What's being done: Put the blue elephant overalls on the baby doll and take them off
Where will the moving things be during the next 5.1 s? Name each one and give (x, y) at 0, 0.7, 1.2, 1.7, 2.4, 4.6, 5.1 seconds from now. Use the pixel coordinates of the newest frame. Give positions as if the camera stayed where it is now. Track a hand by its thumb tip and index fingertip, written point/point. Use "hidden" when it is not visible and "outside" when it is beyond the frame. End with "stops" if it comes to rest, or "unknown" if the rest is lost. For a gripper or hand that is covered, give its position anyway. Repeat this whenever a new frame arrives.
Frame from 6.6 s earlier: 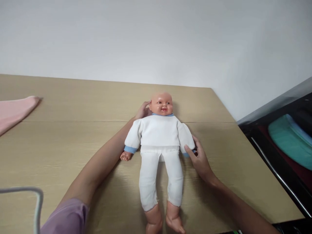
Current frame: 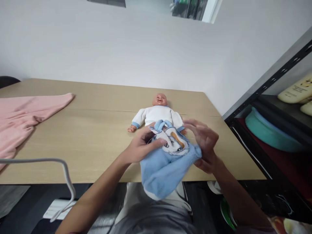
blue elephant overalls: (167, 159) (160, 114) (160, 111) (167, 118) (162, 117) (167, 109) (172, 134)
left hand: (168, 141)/(168, 137) (165, 86)/(155, 86) (162, 87)/(148, 89) (163, 114)/(164, 104) (164, 105)/(161, 103) (156, 99)/(152, 107) (160, 132)/(157, 122)
right hand: (192, 161)/(195, 129) (174, 117)/(167, 98) (172, 110)/(170, 104) (175, 109)/(172, 98) (171, 116)/(170, 103) (170, 119)/(158, 105) (170, 132)/(165, 122)

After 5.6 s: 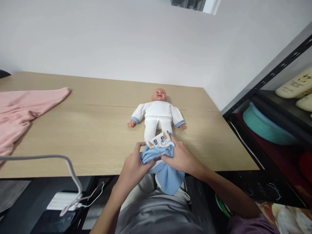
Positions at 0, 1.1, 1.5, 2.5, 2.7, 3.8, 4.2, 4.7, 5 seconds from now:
blue elephant overalls: (162, 159) (157, 157) (156, 158) (158, 147) (158, 144) (161, 142) stops
left hand: (154, 158)/(148, 146) (149, 153)/(146, 143) (146, 155)/(146, 150) (148, 150)/(148, 144) (147, 143)/(143, 147) (146, 128)/(150, 133) (148, 129)/(146, 132) (165, 131)/(161, 128) (167, 130)/(165, 121)
right hand: (162, 155)/(161, 138) (157, 153)/(156, 144) (159, 154)/(157, 143) (159, 152)/(156, 143) (160, 145)/(158, 143) (172, 144)/(165, 133) (173, 134)/(168, 130) (173, 132)/(170, 132) (174, 134)/(170, 134)

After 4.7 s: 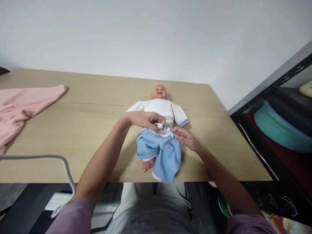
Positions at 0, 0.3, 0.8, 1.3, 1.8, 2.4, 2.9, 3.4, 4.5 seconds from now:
blue elephant overalls: (160, 149) (160, 147) (161, 147) (166, 144) (167, 144) (167, 141) (166, 139) (165, 139) (171, 158)
left hand: (164, 136)/(160, 132) (167, 136)/(164, 124) (166, 140)/(173, 132) (165, 137)/(166, 136) (161, 145)/(165, 142) (158, 144)/(168, 142) (158, 142)/(168, 142) (166, 139)/(166, 140) (163, 158)/(169, 146)
right hand: (174, 137)/(171, 136) (174, 138)/(170, 138) (172, 148)/(169, 140) (175, 140)/(170, 132) (180, 137)/(174, 135) (180, 135)/(171, 133) (179, 140)/(170, 133) (170, 145)/(169, 130) (178, 165)/(180, 158)

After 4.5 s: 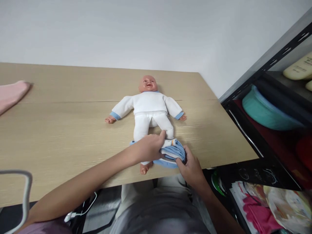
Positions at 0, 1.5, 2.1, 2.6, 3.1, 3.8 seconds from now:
blue elephant overalls: (168, 153) (155, 139) (152, 128) (152, 130) (153, 123) (152, 125)
left hand: (161, 154)/(165, 141) (138, 135)/(139, 133) (138, 114)/(134, 115) (134, 114)/(132, 119) (139, 106)/(137, 110) (135, 108)/(136, 110)
right hand: (176, 158)/(177, 151) (171, 128)/(172, 126) (164, 113)/(166, 114) (167, 119)/(169, 121) (164, 108)/(168, 111) (169, 111)/(166, 109)

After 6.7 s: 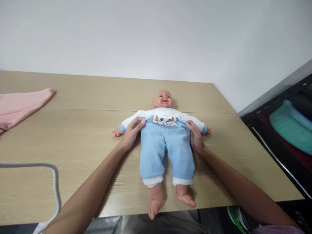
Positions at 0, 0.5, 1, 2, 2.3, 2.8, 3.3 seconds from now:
blue elephant overalls: (166, 142) (164, 142) (163, 143) (161, 145) (160, 144) (160, 144) (160, 142)
left hand: (145, 121)/(145, 126) (142, 119)/(141, 121) (143, 124)/(143, 126) (128, 118)/(130, 123) (130, 115)/(131, 121) (138, 113)/(136, 118) (147, 110)/(143, 112)
right hand: (186, 125)/(185, 127) (163, 102)/(161, 103) (131, 121)/(126, 121) (144, 115)/(140, 115) (145, 116)/(150, 119) (149, 110)/(153, 114) (155, 107)/(159, 112)

